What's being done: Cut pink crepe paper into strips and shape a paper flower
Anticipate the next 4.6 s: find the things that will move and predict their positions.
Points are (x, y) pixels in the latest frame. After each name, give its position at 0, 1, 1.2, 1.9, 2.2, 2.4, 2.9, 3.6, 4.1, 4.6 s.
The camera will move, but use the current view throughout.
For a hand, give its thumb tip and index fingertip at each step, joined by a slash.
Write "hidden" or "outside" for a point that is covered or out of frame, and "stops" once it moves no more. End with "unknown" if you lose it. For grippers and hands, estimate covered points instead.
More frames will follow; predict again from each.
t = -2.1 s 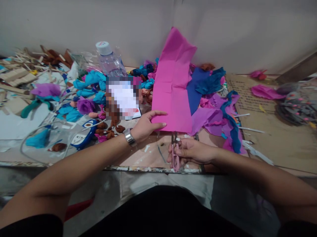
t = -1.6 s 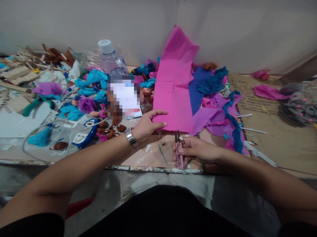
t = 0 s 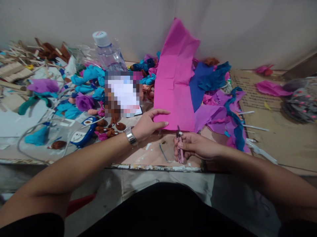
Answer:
pink-handled thread snips: (180, 145) (180, 142) (181, 142) (181, 141) (181, 141) (181, 141) (181, 141) (182, 139) stops
right hand: (176, 145)/(177, 146) (177, 141)/(174, 143) (177, 142)/(174, 143) (178, 141)/(176, 143) (177, 140)/(176, 143) (177, 141)/(177, 143) (178, 139)/(174, 141) (180, 136)/(174, 140) stops

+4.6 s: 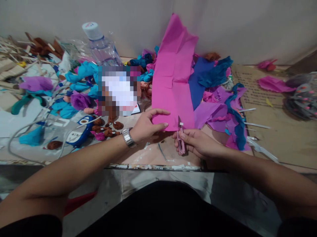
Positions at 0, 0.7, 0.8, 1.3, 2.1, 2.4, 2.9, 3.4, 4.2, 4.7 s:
left hand: (168, 124)/(168, 113) (168, 125)/(169, 114) (168, 125)/(169, 114) (168, 125)/(169, 114) (167, 125)/(168, 113) (166, 125)/(168, 113) (167, 122)/(169, 114) (169, 122)/(169, 115) (169, 123)/(170, 117) (165, 114)/(167, 107)

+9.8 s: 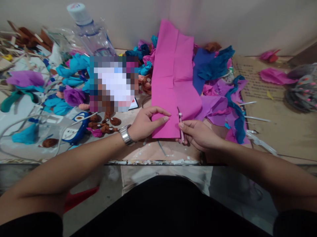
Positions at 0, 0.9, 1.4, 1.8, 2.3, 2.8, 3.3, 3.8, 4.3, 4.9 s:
large pink crepe paper sheet: (173, 83) (173, 83) (173, 83) (174, 84) (173, 85) (172, 86) (174, 90) (173, 88) (173, 88) (174, 90)
pink-handled thread snips: (181, 125) (181, 123) (182, 122) (180, 124) (182, 127) (181, 127) (180, 127) (179, 132) (180, 131) (181, 128)
left hand: (169, 118)/(169, 115) (169, 119)/(170, 116) (168, 116)/(168, 108) (167, 115)/(167, 106) (167, 118)/(168, 105) (168, 118)/(168, 106) (168, 116)/(167, 111) (166, 114)/(165, 108) (165, 113)/(163, 108) (168, 117)/(167, 111)
right hand: (177, 124)/(179, 133) (179, 123)/(181, 133) (180, 119)/(181, 130) (178, 125)/(180, 136) (180, 128)/(179, 139) (179, 128)/(176, 137) (176, 130)/(176, 139) (177, 134)/(175, 141) (179, 132)/(173, 137) (178, 129)/(174, 134)

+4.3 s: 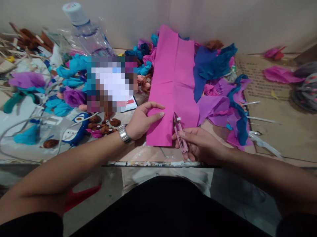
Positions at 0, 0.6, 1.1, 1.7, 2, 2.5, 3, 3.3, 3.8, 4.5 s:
left hand: (165, 114)/(163, 108) (168, 119)/(167, 112) (167, 119)/(169, 114) (165, 115)/(167, 111) (163, 113)/(165, 110) (166, 116)/(170, 113) stops
right hand: (178, 134)/(173, 139) (177, 131)/(174, 135) (179, 130)/(174, 133) (180, 132)/(175, 135) (179, 133)/(177, 136) (180, 131)/(175, 134) (180, 131)/(177, 136) stops

